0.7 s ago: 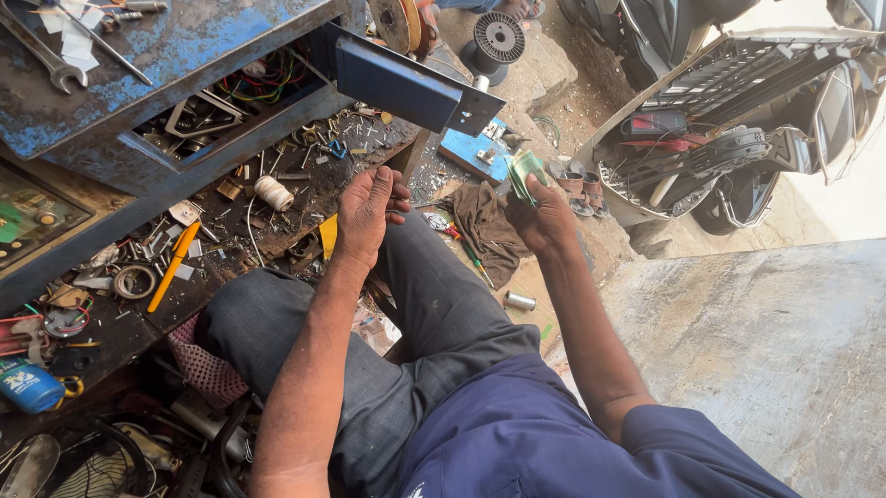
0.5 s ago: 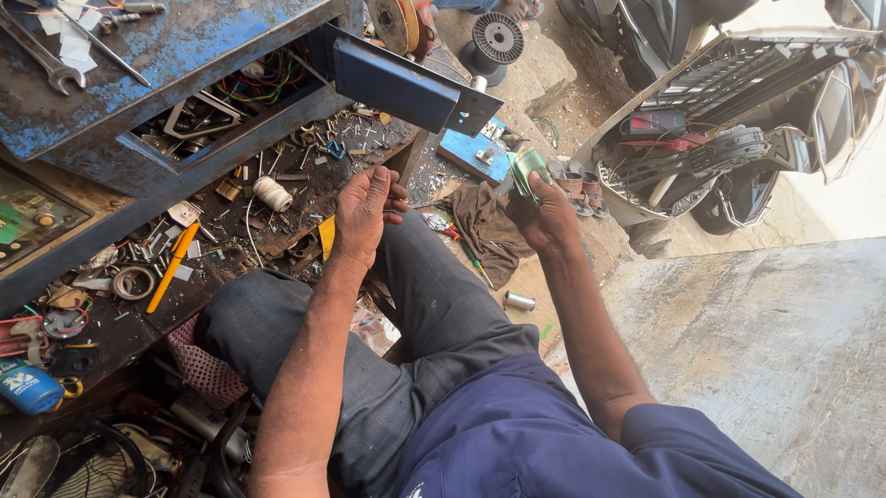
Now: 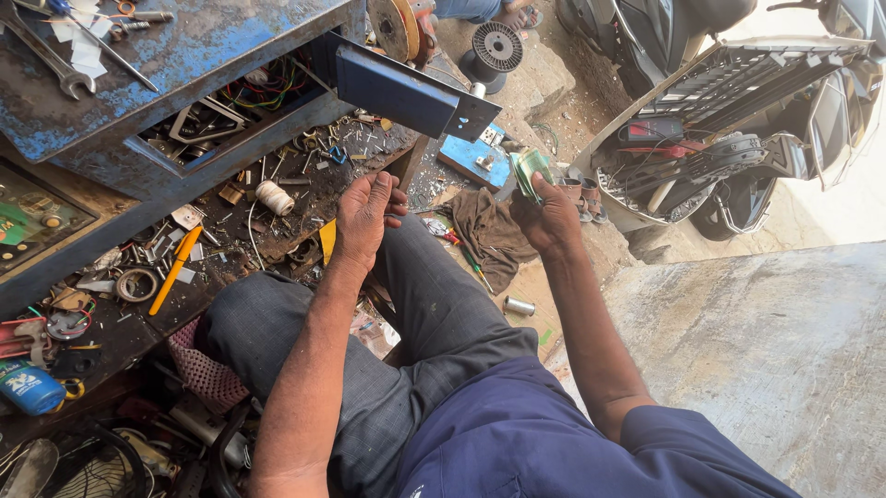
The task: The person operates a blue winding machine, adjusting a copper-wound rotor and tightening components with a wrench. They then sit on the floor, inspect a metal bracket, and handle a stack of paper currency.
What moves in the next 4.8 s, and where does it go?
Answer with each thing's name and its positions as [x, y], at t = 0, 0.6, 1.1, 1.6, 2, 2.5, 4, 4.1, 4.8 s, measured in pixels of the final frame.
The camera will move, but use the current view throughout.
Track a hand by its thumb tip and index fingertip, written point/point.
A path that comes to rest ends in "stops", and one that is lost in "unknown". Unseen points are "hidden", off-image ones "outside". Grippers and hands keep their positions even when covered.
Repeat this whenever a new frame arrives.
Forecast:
stack of green banknotes: [532, 172] [534, 176] [535, 174] [547, 168] [626, 147] [553, 192] [445, 254] [444, 255] [460, 237]
left hand: [383, 176]/[397, 183] [386, 177]/[396, 185] [386, 180]/[394, 186] [360, 160]/[368, 166] [321, 152]/[328, 159] [322, 158]/[322, 159] [346, 231]/[330, 210] stops
right hand: [537, 175]/[530, 175] [539, 178]/[532, 176] [538, 179]/[531, 177] [556, 168]/[551, 162] [637, 146]/[630, 133] [561, 208]/[570, 179] [450, 252]/[443, 257] [451, 252]/[444, 256] [478, 228]/[474, 222]

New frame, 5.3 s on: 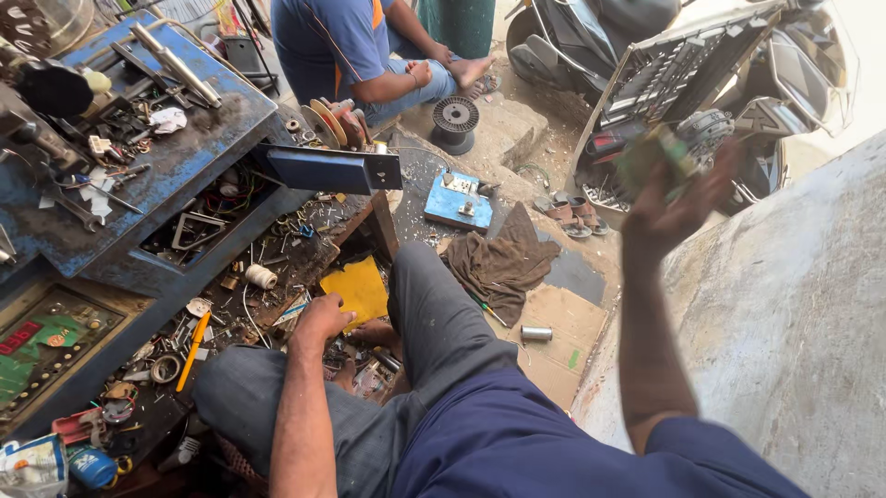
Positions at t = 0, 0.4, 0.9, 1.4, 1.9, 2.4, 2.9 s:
stack of green banknotes: [655, 160] [630, 181] [598, 201] [594, 195] [586, 211] [407, 273] [312, 253]
left hand: [353, 315]/[337, 301] [347, 318]/[333, 304] [346, 317]/[333, 304] [324, 266]/[251, 240] [310, 257]/[237, 242] [400, 273]/[401, 264] [307, 264]/[301, 264]
right hand: [667, 169]/[684, 152] [637, 187]/[628, 172] [609, 204]/[594, 196] [608, 197]/[610, 185] [595, 211]/[611, 198] [453, 276]/[474, 229] [856, 283]/outside

